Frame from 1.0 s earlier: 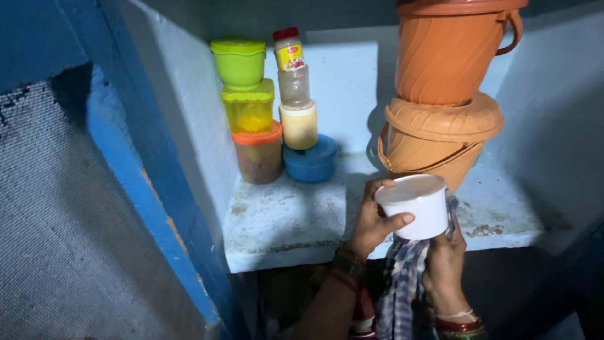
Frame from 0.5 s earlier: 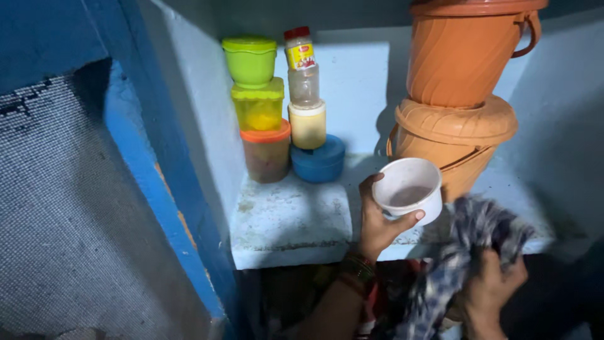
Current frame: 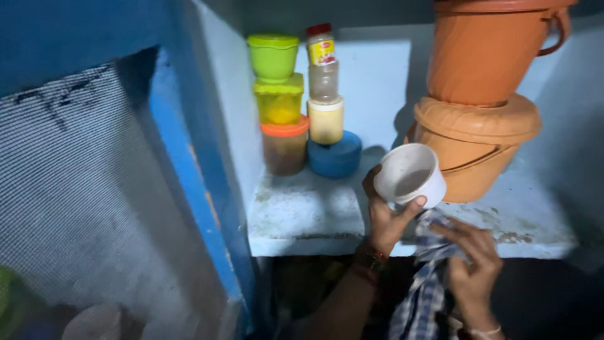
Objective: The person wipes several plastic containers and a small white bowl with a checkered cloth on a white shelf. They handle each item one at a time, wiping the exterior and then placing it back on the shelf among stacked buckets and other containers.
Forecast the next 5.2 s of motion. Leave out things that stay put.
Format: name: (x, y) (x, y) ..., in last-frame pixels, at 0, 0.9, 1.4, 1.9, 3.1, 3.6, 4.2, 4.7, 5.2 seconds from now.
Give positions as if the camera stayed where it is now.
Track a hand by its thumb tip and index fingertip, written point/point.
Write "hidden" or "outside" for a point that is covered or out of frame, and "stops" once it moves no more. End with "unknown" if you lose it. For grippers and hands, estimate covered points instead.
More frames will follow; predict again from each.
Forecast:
small white bowl: (411, 177) (274, 183) stops
blue and white checkered cloth: (427, 269) (417, 239) (420, 243) (418, 224) (424, 229) (422, 227) (428, 215) (446, 230) (441, 219)
clear glass jar: hidden hidden hidden hidden (523, 134) (523, 134) (536, 127) (549, 178) (352, 169)
stack of two orange lidded buckets: (475, 111) (475, 111) (475, 111) (475, 111) (459, 115) (453, 110) stops
left hand: (422, 197)/(377, 165) (288, 200)/(263, 175) (355, 199)/(352, 181) (430, 212)/(417, 181) (413, 204)/(409, 183) (412, 205)/(400, 185) (419, 207)/(412, 185) (442, 226)/(443, 193) (433, 218)/(429, 190)
right hand: (454, 257)/(436, 226) (423, 219)/(412, 205) (428, 222)/(414, 211) (454, 209)/(435, 191) (464, 173)/(484, 170) (504, 148)/(543, 139) (496, 136)/(561, 123) (550, 201)/(577, 161) (336, 192)/(371, 142)

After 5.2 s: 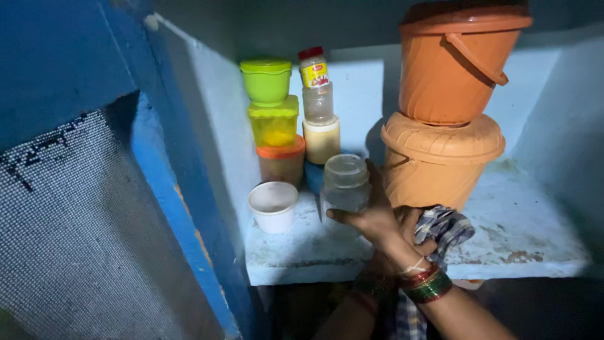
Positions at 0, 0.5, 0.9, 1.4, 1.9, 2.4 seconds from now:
blue and white checkered cloth: (439, 236) (434, 239) (433, 244) (495, 284) (500, 157) (514, 153)
left hand: (431, 234)/(426, 206) (432, 231)/(425, 204) (433, 228)/(423, 201) (478, 263)/(487, 248) (420, 235)/(422, 227) (420, 239)/(420, 228)
right hand: (330, 212)/(364, 160) (326, 209)/(368, 155) (410, 303)/(464, 284) (484, 303)/(525, 265) (493, 147)/(530, 117) (487, 167)/(498, 159)

